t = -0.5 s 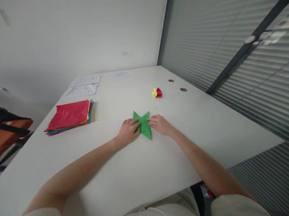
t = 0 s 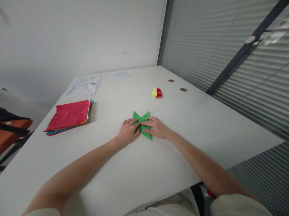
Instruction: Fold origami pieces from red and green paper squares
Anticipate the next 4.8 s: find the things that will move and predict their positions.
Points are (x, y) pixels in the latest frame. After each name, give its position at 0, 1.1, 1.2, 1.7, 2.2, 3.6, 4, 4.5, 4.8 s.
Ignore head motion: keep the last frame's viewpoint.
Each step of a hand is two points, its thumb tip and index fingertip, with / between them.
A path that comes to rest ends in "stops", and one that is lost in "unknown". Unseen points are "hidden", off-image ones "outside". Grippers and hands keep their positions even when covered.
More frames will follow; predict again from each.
right hand: (143, 131)/(140, 124) (144, 129)/(140, 124) (144, 129)/(140, 123) (147, 125)/(144, 120) stops

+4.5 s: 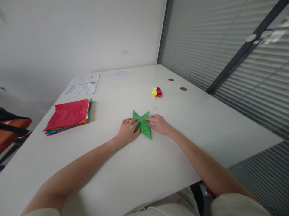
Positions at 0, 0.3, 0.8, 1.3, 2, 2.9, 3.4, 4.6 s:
right hand: (148, 124)/(144, 119) (148, 123)/(144, 118) (144, 128)/(142, 122) (147, 123)/(145, 119) (144, 128)/(141, 123) (148, 119)/(146, 114) (144, 126)/(142, 122) (146, 125)/(143, 119)

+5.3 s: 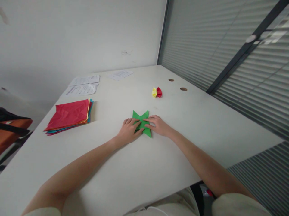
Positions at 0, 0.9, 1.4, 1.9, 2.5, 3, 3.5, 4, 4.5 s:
right hand: (145, 125)/(142, 120) (146, 125)/(142, 120) (146, 125)/(142, 120) (146, 125)/(142, 120) (146, 125)/(142, 119) (146, 125)/(142, 119) (146, 125)/(142, 119) (146, 125)/(142, 118) (147, 122)/(145, 115)

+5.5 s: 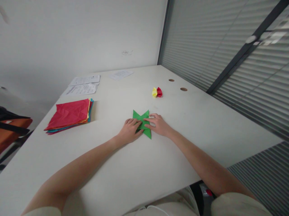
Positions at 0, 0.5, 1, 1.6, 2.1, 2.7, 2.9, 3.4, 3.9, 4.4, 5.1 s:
green origami paper: (143, 124) (143, 123) (144, 123) (144, 123) (142, 123) (140, 125) (140, 127) (137, 116) (140, 118) (144, 123) (142, 116)
left hand: (143, 130)/(143, 124) (142, 130)/(143, 124) (142, 131)/(143, 124) (142, 131)/(143, 124) (139, 125)/(142, 123) (135, 118)/(130, 109) (137, 119)/(133, 113) (139, 127)/(142, 128) (133, 115)/(128, 103) (141, 134)/(144, 123) (136, 125)/(139, 120)
right hand: (145, 125)/(143, 119) (144, 126)/(142, 119) (149, 118)/(148, 113) (148, 120)/(147, 113) (146, 124)/(145, 118) (146, 127)/(143, 119) (145, 126)/(142, 119) (150, 117)/(144, 120) (150, 118)/(148, 116) (149, 120)/(149, 114) (151, 119)/(148, 119)

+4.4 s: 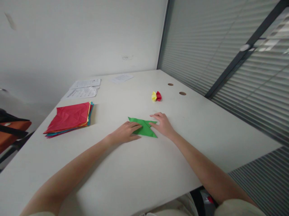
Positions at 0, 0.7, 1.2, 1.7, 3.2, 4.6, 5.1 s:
green origami paper: (144, 127) (142, 120) (141, 122) stops
left hand: (140, 138)/(143, 127) (136, 129)/(139, 124) (134, 130)/(135, 128) (134, 129)/(134, 129) (134, 126)/(134, 126) stops
right hand: (149, 124)/(148, 118) (151, 122)/(147, 123) (150, 127)/(146, 127) (149, 127)/(147, 128) (149, 125)/(149, 125) stops

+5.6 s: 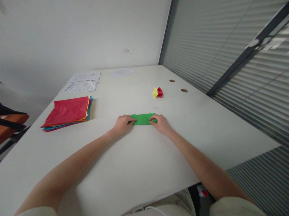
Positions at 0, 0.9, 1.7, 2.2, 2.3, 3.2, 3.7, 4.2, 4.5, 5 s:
left hand: (133, 122)/(136, 122) (133, 122)/(136, 122) (139, 130)/(138, 125) (146, 139)/(139, 128) (146, 139)/(139, 127) (144, 137)/(141, 126) (143, 137)/(141, 126) (144, 137)/(142, 127) stops

